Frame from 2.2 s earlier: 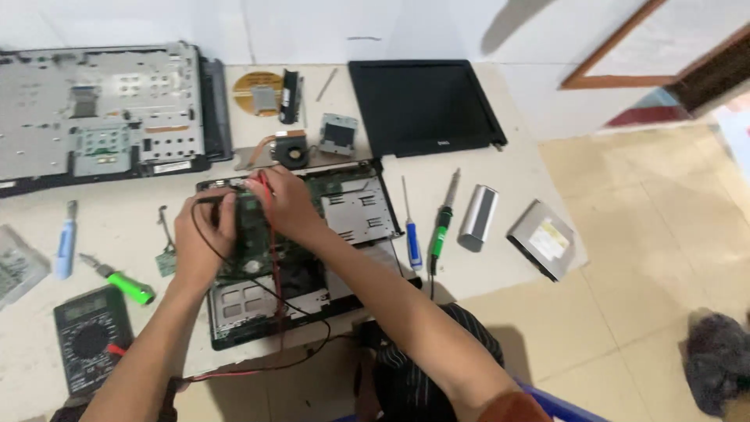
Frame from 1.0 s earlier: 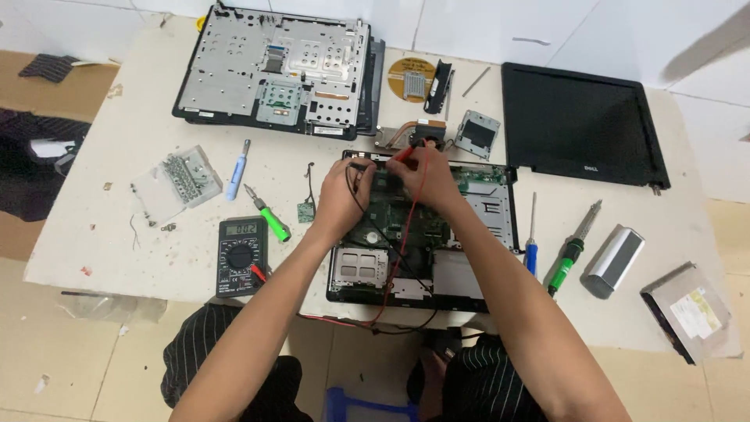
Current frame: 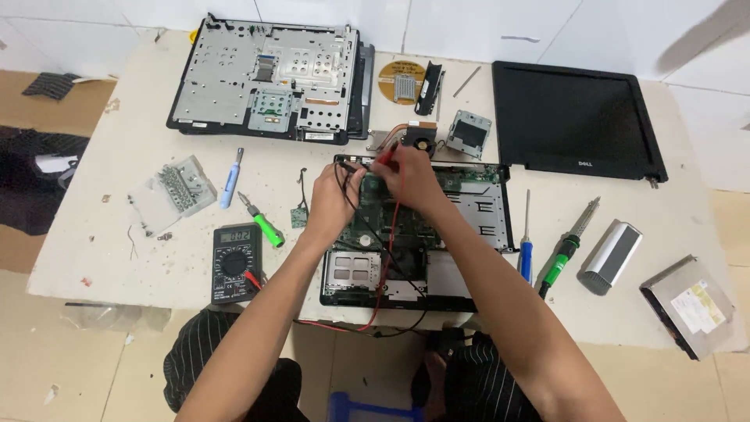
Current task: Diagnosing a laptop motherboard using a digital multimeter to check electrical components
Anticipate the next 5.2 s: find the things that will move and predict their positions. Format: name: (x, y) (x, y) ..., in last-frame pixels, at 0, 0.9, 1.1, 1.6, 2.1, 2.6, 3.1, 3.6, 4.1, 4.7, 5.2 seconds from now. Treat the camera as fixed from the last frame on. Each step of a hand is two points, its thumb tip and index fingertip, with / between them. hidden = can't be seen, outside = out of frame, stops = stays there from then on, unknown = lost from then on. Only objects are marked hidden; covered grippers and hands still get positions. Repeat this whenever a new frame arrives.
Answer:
red multimeter probe: (386, 156) (395, 156) (394, 157) (391, 161) (409, 166) (388, 171) (390, 171) (401, 175) stops
right hand: (366, 164)/(380, 171) (380, 167)/(386, 171) (378, 166)/(385, 169) (380, 170)/(384, 169) (400, 167)/(393, 163) (378, 172)/(382, 176) (377, 170)/(379, 173) (385, 175)/(386, 178) (386, 166)/(386, 170) (390, 167)/(388, 173) (387, 169)/(388, 177)

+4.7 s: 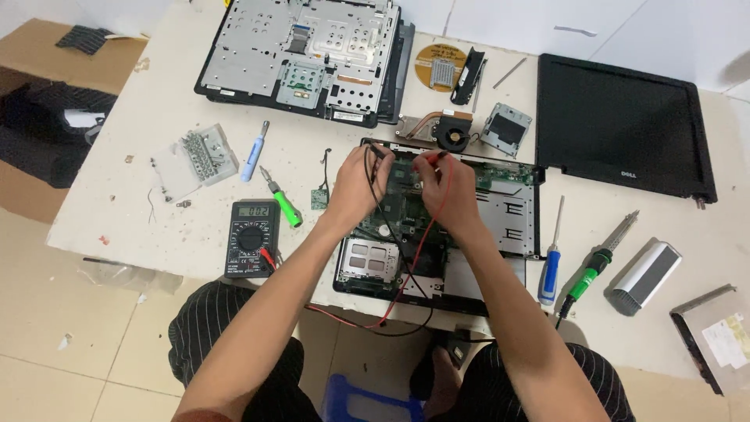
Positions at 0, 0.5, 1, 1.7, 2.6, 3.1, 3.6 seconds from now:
red multimeter probe: (432, 158) (434, 163) (444, 184) (439, 178) (437, 173) (438, 167) (434, 174)
right hand: (419, 156)/(417, 163) (418, 159)/(416, 168) (420, 180)/(426, 186) (430, 175)/(429, 174) (423, 171)/(421, 173) (437, 166)/(429, 163) (430, 170)/(422, 169)

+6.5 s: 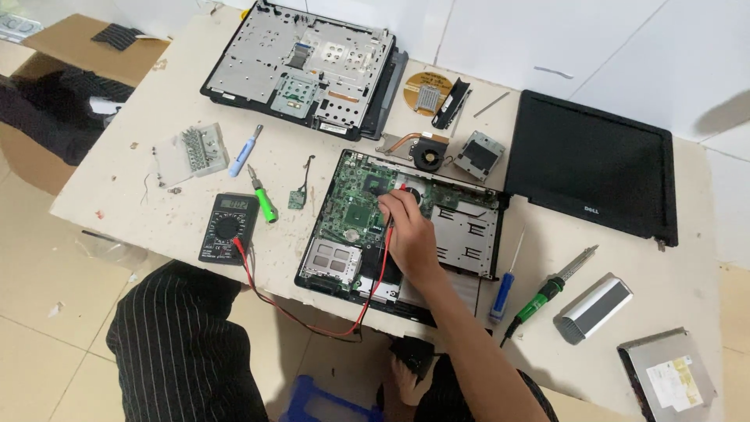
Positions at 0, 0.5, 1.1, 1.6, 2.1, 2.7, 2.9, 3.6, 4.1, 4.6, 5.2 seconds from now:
red multimeter probe: (400, 190) (404, 190) (412, 189) (390, 192) (407, 188) (414, 186) stops
black multimeter probe: (382, 197) (383, 199) (386, 196) (369, 215) (346, 159) (348, 157) (348, 158) (347, 159) (353, 163) stops
right hand: (383, 207)/(377, 200) (386, 206)/(381, 198) (394, 203)/(387, 196) (365, 214)/(361, 195) (414, 174)/(420, 156) (397, 169)/(402, 179) (392, 169)/(400, 184) (396, 156)/(397, 183) (397, 155)/(397, 183) (402, 157)/(403, 183) (402, 157)/(403, 183)

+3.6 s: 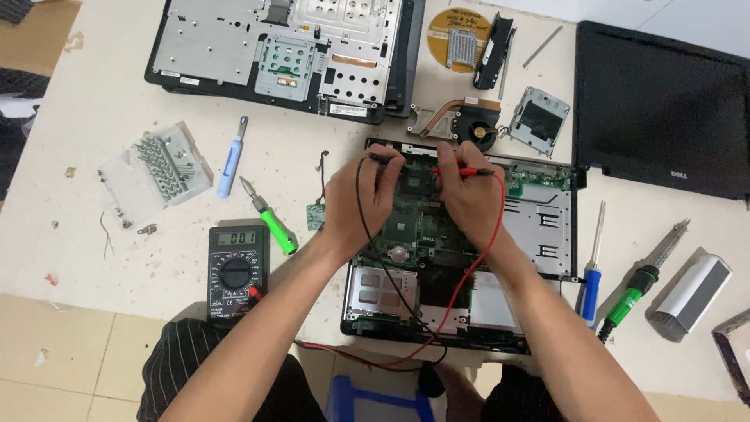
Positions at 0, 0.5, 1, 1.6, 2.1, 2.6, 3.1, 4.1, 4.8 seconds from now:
red multimeter probe: (465, 171) (466, 170) (468, 170) (469, 170) (467, 174) (465, 178) (462, 186) (464, 180) (462, 186)
left hand: (397, 156)/(399, 161) (408, 159)/(410, 160) (415, 158)/(414, 159) (416, 157)/(414, 159) (414, 158)/(413, 159) (416, 159)/(407, 163) stops
right hand: (444, 142)/(445, 176) (446, 141)/(446, 177) (450, 140)/(452, 174) (451, 142)/(452, 174) (452, 142)/(456, 179) (447, 150)/(458, 185) (443, 158)/(452, 190) (443, 151)/(447, 184) (441, 161)/(455, 196)

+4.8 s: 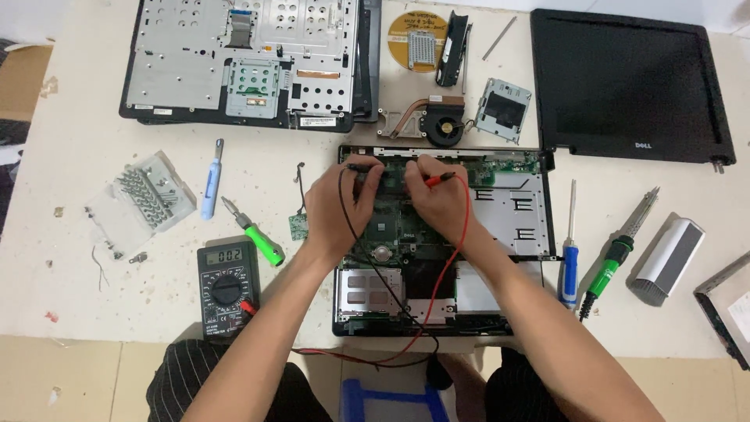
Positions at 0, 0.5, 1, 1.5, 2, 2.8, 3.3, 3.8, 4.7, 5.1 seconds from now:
red multimeter probe: (434, 181) (433, 175) (430, 182) (433, 174) (434, 177) (422, 176) (417, 174) (419, 174) (414, 159) (415, 163)
left hand: (379, 164)/(379, 166) (379, 165)/(378, 166) (378, 163)/(377, 167) (384, 163)/(381, 161) (383, 162)/(382, 162) (364, 158)/(367, 160) stops
right hand: (410, 159)/(428, 191) (411, 147)/(416, 182) (411, 155)/(425, 188) (410, 149)/(423, 179) (409, 152)/(425, 182) (396, 152)/(409, 170) (389, 153)/(402, 173) (389, 155)/(402, 174) (400, 156)/(398, 165) (394, 159)/(389, 162)

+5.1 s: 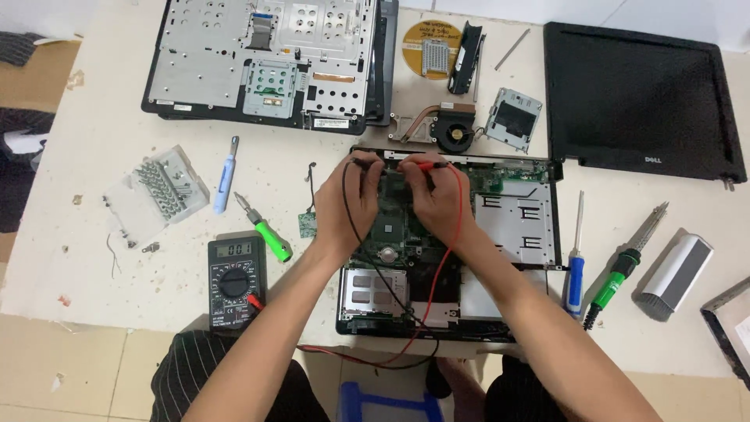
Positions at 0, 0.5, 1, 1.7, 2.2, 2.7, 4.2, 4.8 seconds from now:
right hand: (405, 162)/(400, 165) (409, 162)/(405, 167) (405, 164)/(406, 165) (400, 165)/(404, 171) (415, 156)/(409, 168) (417, 156)/(409, 166) (411, 167)/(414, 178) (402, 173)/(413, 186)

